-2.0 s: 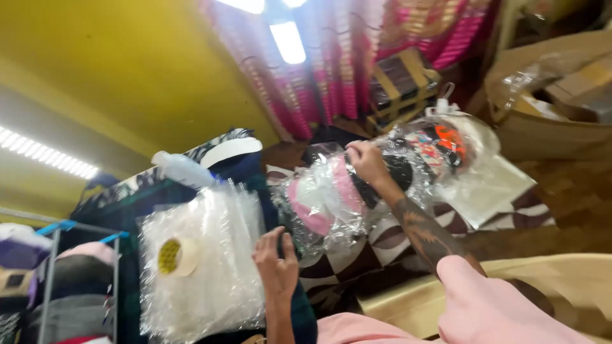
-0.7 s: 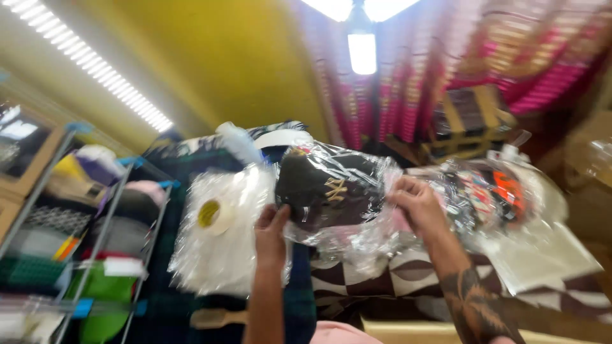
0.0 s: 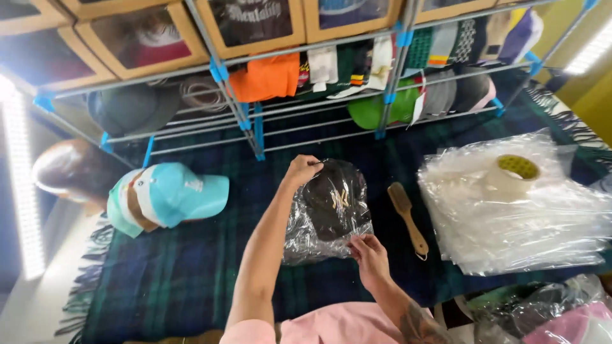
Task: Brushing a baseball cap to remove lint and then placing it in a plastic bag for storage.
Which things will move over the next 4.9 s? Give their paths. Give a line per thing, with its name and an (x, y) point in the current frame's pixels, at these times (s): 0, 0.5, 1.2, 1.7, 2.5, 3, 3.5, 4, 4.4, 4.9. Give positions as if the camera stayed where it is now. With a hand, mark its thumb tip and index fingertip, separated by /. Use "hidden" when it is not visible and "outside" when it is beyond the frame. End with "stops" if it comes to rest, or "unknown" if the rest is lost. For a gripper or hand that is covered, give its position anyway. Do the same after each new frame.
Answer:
black baseball cap with gold NY logo: (335, 199) (283, 190) (258, 221) (265, 222) (259, 218) (254, 222) (267, 233) (254, 230) (247, 234) (241, 254)
clear plastic bag: (328, 215) (283, 204) (271, 239) (281, 245) (272, 231) (260, 229) (289, 254) (287, 240) (281, 237) (276, 240)
left hand: (322, 164)/(322, 167) (303, 240)/(285, 227) (261, 253)/(274, 263) (259, 275)/(261, 277) (259, 246)/(264, 259) (289, 239)/(287, 243) (267, 227)/(230, 221) (225, 220)/(223, 227) (209, 241)/(211, 245) (204, 262)/(202, 267)
right hand: (353, 236)/(359, 242) (317, 227)/(326, 198) (311, 258)/(318, 216) (339, 250)/(341, 249) (313, 201)/(311, 203) (314, 226)/(302, 214) (325, 241)/(337, 233) (344, 218)/(347, 212) (350, 184)/(340, 190) (336, 197)/(332, 202)

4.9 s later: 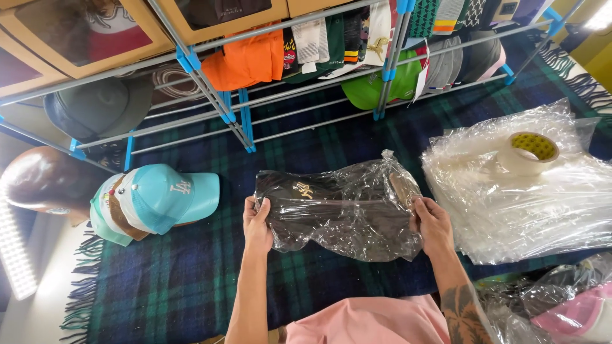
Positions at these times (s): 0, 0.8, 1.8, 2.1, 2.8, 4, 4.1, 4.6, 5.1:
black baseball cap with gold NY logo: (301, 205) (317, 222) (319, 228) (316, 231) (281, 222) (300, 223) (301, 223) (301, 217) (300, 229)
clear plastic bag: (339, 210) (347, 193) (336, 211) (336, 212) (318, 209) (325, 209) (326, 210) (321, 208) (326, 215)
left hand: (268, 197)/(264, 200) (284, 242)/(285, 236) (292, 210)/(335, 191) (255, 207)/(291, 193) (224, 225)/(278, 206) (265, 232)/(271, 230) (256, 241)/(272, 231) (268, 225)/(272, 214) (318, 274)/(311, 239)
right hand: (419, 199)/(412, 201) (398, 128)/(395, 122) (367, 154)/(361, 141) (374, 150)/(368, 140) (393, 158)/(387, 159) (400, 181)/(387, 181) (399, 183)/(386, 185) (386, 176)/(378, 172) (363, 226)/(360, 186)

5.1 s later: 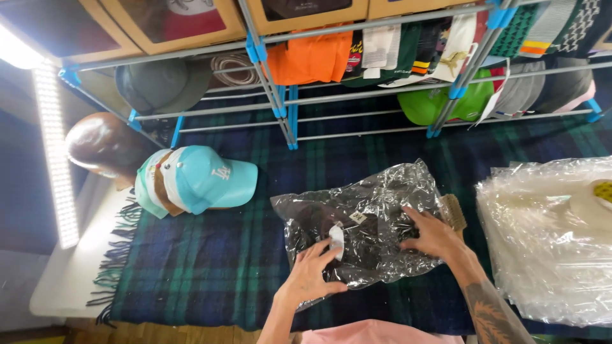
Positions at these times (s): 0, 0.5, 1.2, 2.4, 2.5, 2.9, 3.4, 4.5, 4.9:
black baseball cap with gold NY logo: (333, 237) (329, 234) (320, 231) (376, 205) (383, 201) (394, 181) (373, 192) (372, 201) (372, 201)
clear plastic bag: (361, 227) (360, 225) (348, 221) (370, 239) (366, 232) (376, 218) (370, 233) (376, 222) (379, 220)
left hand: (344, 288)/(342, 250) (293, 223)/(293, 219) (265, 227)/(270, 228) (293, 175)/(326, 163) (290, 171)/(330, 158) (325, 158)/(317, 137) (315, 189)/(292, 179) (396, 309)/(394, 279) (352, 305)/(338, 295)
right hand: (399, 247)/(402, 204) (406, 238)/(405, 207) (430, 208)/(433, 206) (448, 319)/(434, 323) (430, 305)/(438, 318) (420, 295)/(433, 317) (403, 326)/(393, 306) (461, 254)/(457, 247) (441, 276)/(428, 253)

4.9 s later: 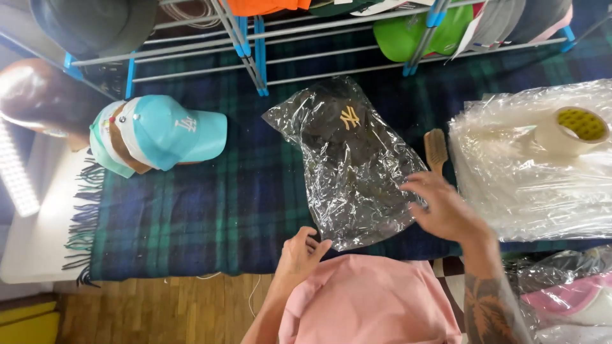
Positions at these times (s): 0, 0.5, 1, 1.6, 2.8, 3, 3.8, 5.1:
clear plastic bag: (352, 161) (351, 155) (344, 155) (340, 158) (322, 160) (323, 158) (325, 165) (330, 173)
left hand: (329, 242)/(316, 235) (314, 221)/(312, 218) (300, 198)/(309, 195) (297, 185)/(304, 182) (346, 196)/(346, 201) (349, 195)/(342, 203) (343, 200)/(337, 206) (321, 231)/(314, 242)
right hand: (411, 208)/(399, 188) (335, 228)/(338, 225) (349, 211)/(351, 212) (338, 225)/(338, 225) (375, 203)/(371, 204) (377, 200)/(373, 201) (372, 180)/(355, 178) (357, 152)/(342, 153)

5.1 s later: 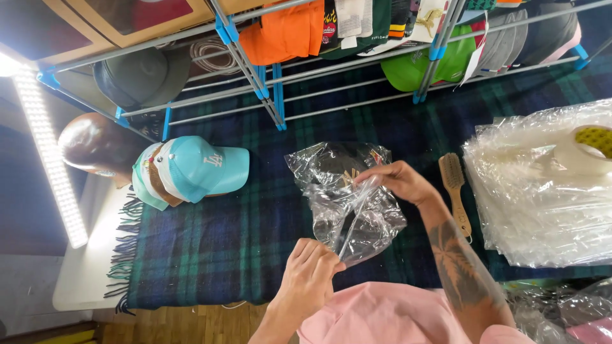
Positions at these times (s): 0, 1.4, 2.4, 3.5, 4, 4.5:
black baseball cap with gold NY logo: (344, 180) (344, 180) (344, 180) (370, 195) (469, 127) (395, 162)
clear plastic bag: (346, 201) (347, 202) (353, 205) (360, 209) (241, 185) (277, 177)
left hand: (338, 257)/(332, 268) (320, 246)/(321, 237) (296, 246)/(297, 242) (294, 128)/(301, 128) (92, 226)/(93, 238) (156, 254)/(170, 252)
right hand: (372, 180)/(357, 180) (388, 167)/(379, 148) (379, 223)/(396, 183) (412, 226)/(405, 218) (487, 185)/(504, 182) (397, 197)/(407, 195)

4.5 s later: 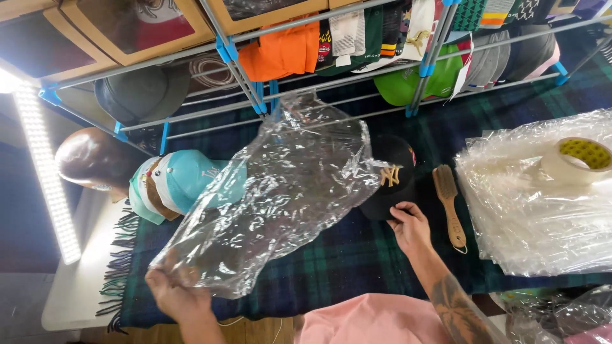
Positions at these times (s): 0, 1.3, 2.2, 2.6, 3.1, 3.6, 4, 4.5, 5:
black baseball cap with gold NY logo: (385, 177) (384, 170) (361, 153) (338, 154) (344, 159) (325, 154) (342, 161) (351, 167) (324, 162)
clear plastic bag: (273, 191) (569, 88) (540, 91) stops
wooden lint brush: (449, 205) (449, 205) (368, 201) (384, 196) (382, 207) (396, 227) (359, 203) (340, 194) (351, 212)
left hand: (151, 271)/(165, 269) (384, 204)/(358, 213) (333, 174)/(349, 164) (303, 183)/(325, 162) (306, 190)/(325, 169) (280, 190)/(302, 164) (309, 200)/(322, 181) (325, 204)/(331, 196) (288, 198)/(302, 175)
right hand: (391, 209)/(400, 207) (508, 136)/(523, 148) (381, 223)/(381, 211) (399, 212)/(398, 201) (395, 222)/(393, 206) (404, 238)/(402, 229) (367, 209)/(384, 222) (353, 198)/(369, 214) (360, 219)/(371, 228)

